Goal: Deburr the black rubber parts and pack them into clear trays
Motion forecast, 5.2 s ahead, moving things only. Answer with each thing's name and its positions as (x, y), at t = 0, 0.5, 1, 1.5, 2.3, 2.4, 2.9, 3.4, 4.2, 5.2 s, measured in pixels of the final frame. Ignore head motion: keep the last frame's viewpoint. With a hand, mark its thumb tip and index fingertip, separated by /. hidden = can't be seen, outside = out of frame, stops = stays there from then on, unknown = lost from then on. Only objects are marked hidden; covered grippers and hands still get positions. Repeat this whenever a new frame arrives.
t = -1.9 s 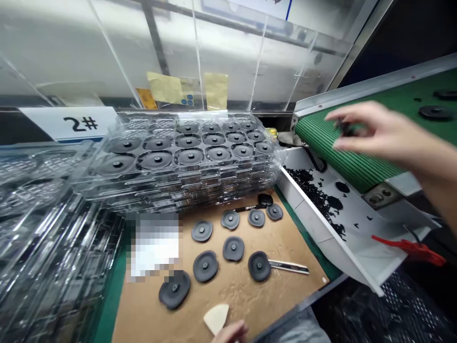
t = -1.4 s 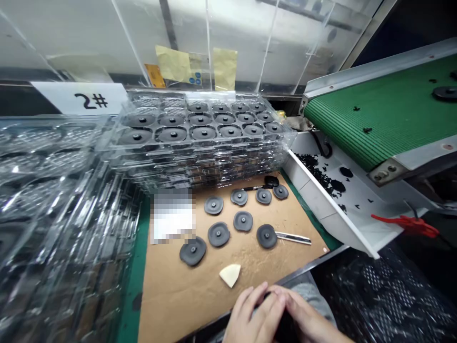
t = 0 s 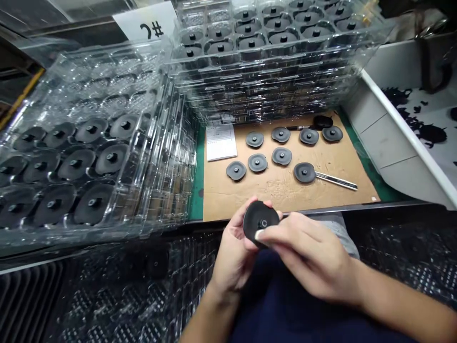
black rubber disc: (261, 224) (281, 216) (298, 210) (280, 206) (258, 218) (251, 218) (246, 214) (241, 220) (269, 215) (259, 219)
cream wedge-shaped sponge: (260, 234) (286, 198) (305, 171) (306, 180) (252, 197) (265, 184) (262, 188) (249, 213) (279, 189) (273, 194)
right hand: (277, 238)/(260, 227) (303, 203)/(284, 200) (307, 180)/(292, 174) (304, 193)/(293, 179) (273, 198)/(254, 201) (274, 189)/(260, 187) (277, 206)/(262, 195) (263, 216)/(246, 210) (294, 206)/(278, 190) (268, 218)/(249, 216)

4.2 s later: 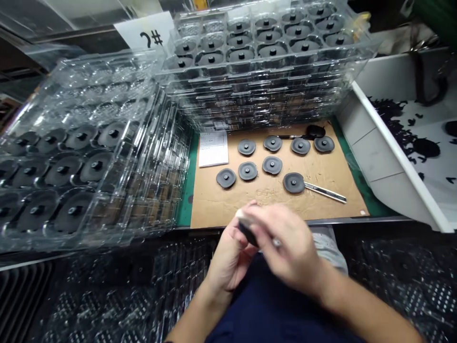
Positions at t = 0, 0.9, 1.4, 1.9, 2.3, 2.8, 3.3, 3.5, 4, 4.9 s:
black rubber disc: (248, 232) (237, 236) (231, 238) (228, 233) (225, 229) (223, 219) (238, 229) (235, 231) (231, 230) (267, 260)
cream wedge-shaped sponge: (241, 216) (258, 211) (263, 210) (262, 213) (261, 215) (226, 236) (230, 217) (253, 203) (257, 202) (257, 202)
right hand: (268, 227)/(253, 210) (241, 237)/(225, 234) (264, 212)/(257, 207) (220, 233)/(210, 230) (263, 209)/(257, 207) (223, 236)/(211, 232) (249, 214)/(233, 216) (256, 198)/(247, 195) (274, 224)/(262, 223) (278, 271)/(270, 253)

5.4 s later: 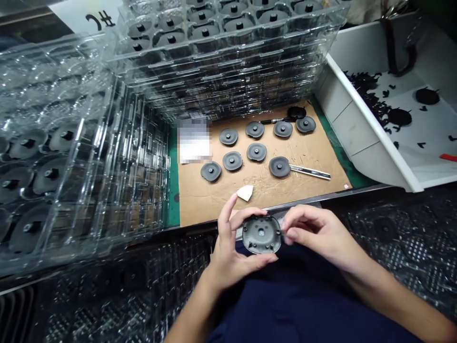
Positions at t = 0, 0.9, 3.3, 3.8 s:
black rubber disc: (261, 233) (423, 220) hidden hidden
black rubber disc: hidden hidden (384, 89) (234, 222)
left hand: (275, 261)/(234, 197) (309, 219)/(304, 210) (262, 198)/(265, 207) (228, 240)/(226, 204)
right hand: (284, 234)/(283, 232) (433, 214)/(422, 218) (396, 84)/(383, 76) (245, 200)/(218, 216)

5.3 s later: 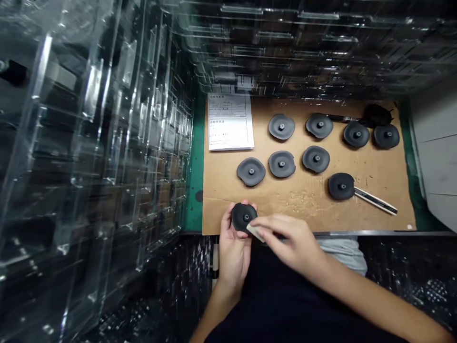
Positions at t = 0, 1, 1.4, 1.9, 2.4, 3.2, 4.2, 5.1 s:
black rubber disc: (244, 217) (288, 267) (334, 285) hidden hidden (291, 262) (362, 321) hidden
cream wedge-shaped sponge: (256, 232) (294, 264) (306, 282) (323, 309) outside (315, 322) hidden (352, 328)
left hand: (249, 229)/(234, 207) (302, 282)/(281, 228) (367, 342)/(321, 252) unknown
right hand: (260, 225)/(250, 219) (312, 290)/(290, 281) outside outside outside/(368, 324) (335, 330)/(306, 319) (400, 298)/(367, 297) (415, 332)/(372, 326)

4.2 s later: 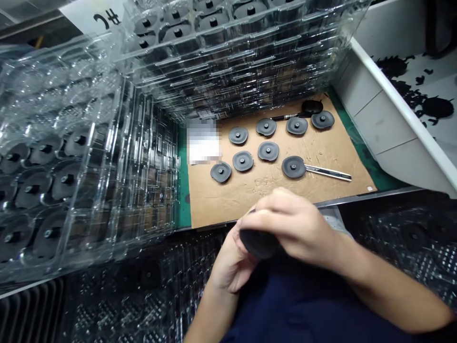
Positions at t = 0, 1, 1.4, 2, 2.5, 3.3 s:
black rubber disc: (259, 241) hidden hidden (233, 209) (234, 225) (233, 235)
cream wedge-shaped sponge: hidden (242, 237) (240, 209) (206, 227) (243, 230) (255, 198)
right hand: (268, 215)/(248, 218) (269, 230)/(249, 233) (261, 212)/(243, 212) (237, 234)/(222, 220) (254, 233)/(239, 228) (272, 207)/(259, 202)

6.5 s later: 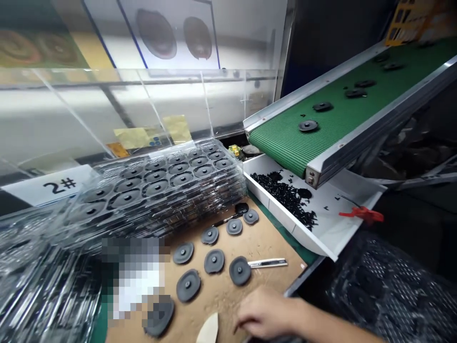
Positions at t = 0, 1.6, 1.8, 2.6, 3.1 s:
black rubber disc: (308, 126) (247, 51) hidden outside outside
right hand: (242, 323)/(235, 329) (230, 65)/outside unknown

